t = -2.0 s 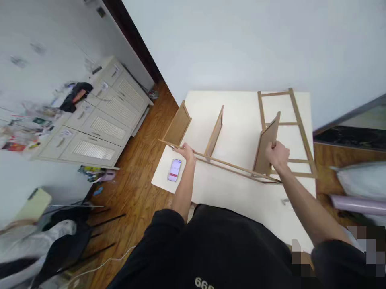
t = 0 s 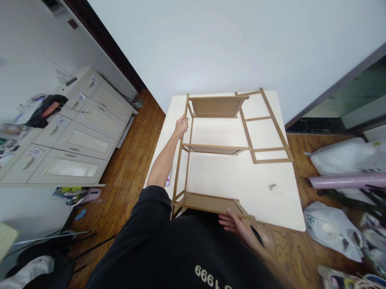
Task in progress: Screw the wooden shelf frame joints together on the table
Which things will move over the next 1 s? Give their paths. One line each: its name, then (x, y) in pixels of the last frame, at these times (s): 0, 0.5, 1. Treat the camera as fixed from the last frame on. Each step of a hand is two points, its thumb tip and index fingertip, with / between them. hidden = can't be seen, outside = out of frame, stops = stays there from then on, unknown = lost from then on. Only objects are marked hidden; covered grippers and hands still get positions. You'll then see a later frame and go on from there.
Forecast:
left hand: (188, 118)/(189, 119) (186, 119)/(186, 121) (200, 129)/(201, 126)
right hand: (224, 208)/(223, 213) (218, 197)/(216, 203) (230, 203)/(228, 212)

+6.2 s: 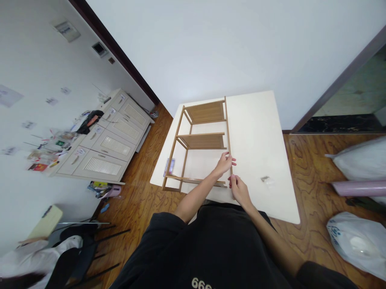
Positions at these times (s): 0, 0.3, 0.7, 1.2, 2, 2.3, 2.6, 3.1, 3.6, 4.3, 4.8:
small clear bag of screws: (267, 180) (267, 180) (267, 180) (267, 180) (267, 180) (267, 180) (267, 180) (267, 180) (262, 178) (237, 172) (234, 172)
left hand: (230, 155)/(230, 152) (223, 165)/(224, 162) (222, 184)/(222, 181) (223, 183)/(225, 179) (224, 182)/(225, 179) (228, 187)/(228, 176) (229, 187)/(229, 179) (228, 187)/(228, 179) (228, 182)/(229, 180) (238, 175)/(236, 174) (234, 174)/(235, 176)
right hand: (232, 173)/(228, 180) (233, 175)/(228, 180) (231, 176)/(229, 182) (226, 175)/(226, 181) (227, 173)/(226, 178) (228, 173)/(227, 179) (245, 176)/(243, 172) (276, 184)/(278, 190) (265, 179)/(269, 183) (237, 167)/(240, 175) (235, 171)/(237, 174)

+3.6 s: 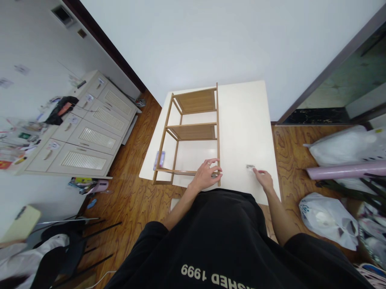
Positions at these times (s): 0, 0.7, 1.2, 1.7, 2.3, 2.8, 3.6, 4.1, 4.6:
small clear bag of screws: (251, 168) (229, 164) (227, 164) (227, 163) (227, 163) (225, 160) (226, 160) (224, 162) (224, 163)
left hand: (220, 174)/(221, 172) (230, 167)/(228, 166) (226, 166)/(226, 168) (226, 165)/(225, 167) (222, 164)/(227, 164) (220, 162)/(226, 161) (223, 161)/(226, 165) stops
right hand: (253, 169)/(257, 172) (229, 159)/(232, 167) (228, 163)/(228, 166) (229, 160)/(231, 165) (228, 163)/(229, 166) (239, 159)/(234, 159) (230, 162)/(230, 162) (227, 162)/(227, 163) (226, 161)/(226, 163)

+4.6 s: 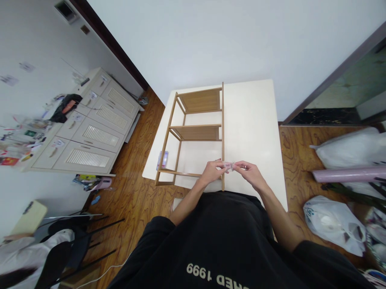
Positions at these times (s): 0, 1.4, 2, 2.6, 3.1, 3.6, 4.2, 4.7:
small clear bag of screws: (230, 167) (232, 167) (242, 162) (254, 160) stops
right hand: (232, 165)/(232, 167) (233, 165)/(233, 165) (244, 161)/(244, 163) (257, 156)/(261, 160) (232, 165)/(228, 164) (231, 164)/(229, 167) (235, 160)/(234, 162) (244, 148)/(246, 150)

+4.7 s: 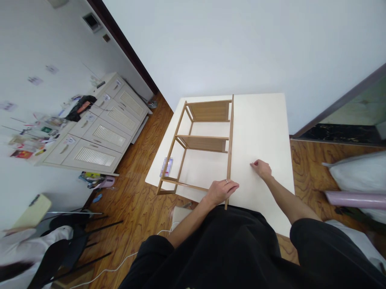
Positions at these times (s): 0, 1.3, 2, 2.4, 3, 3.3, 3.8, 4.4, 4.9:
small metal screw: hidden hidden (240, 184) (237, 186) (234, 191) (233, 193) hidden hidden hidden
left hand: (237, 187)/(237, 186) (238, 186)/(236, 184) (237, 187)/(238, 184) (235, 187)/(237, 186) (232, 185)/(234, 182) (232, 183)/(234, 181) (217, 197)/(221, 190) (221, 202)/(225, 192) (226, 205)/(227, 192)
right hand: (251, 162)/(253, 164) (251, 173)/(251, 174) (243, 180)/(240, 179) (238, 189)/(236, 185) (247, 190)/(249, 193) (235, 194)/(235, 196) (230, 183)/(231, 186) stops

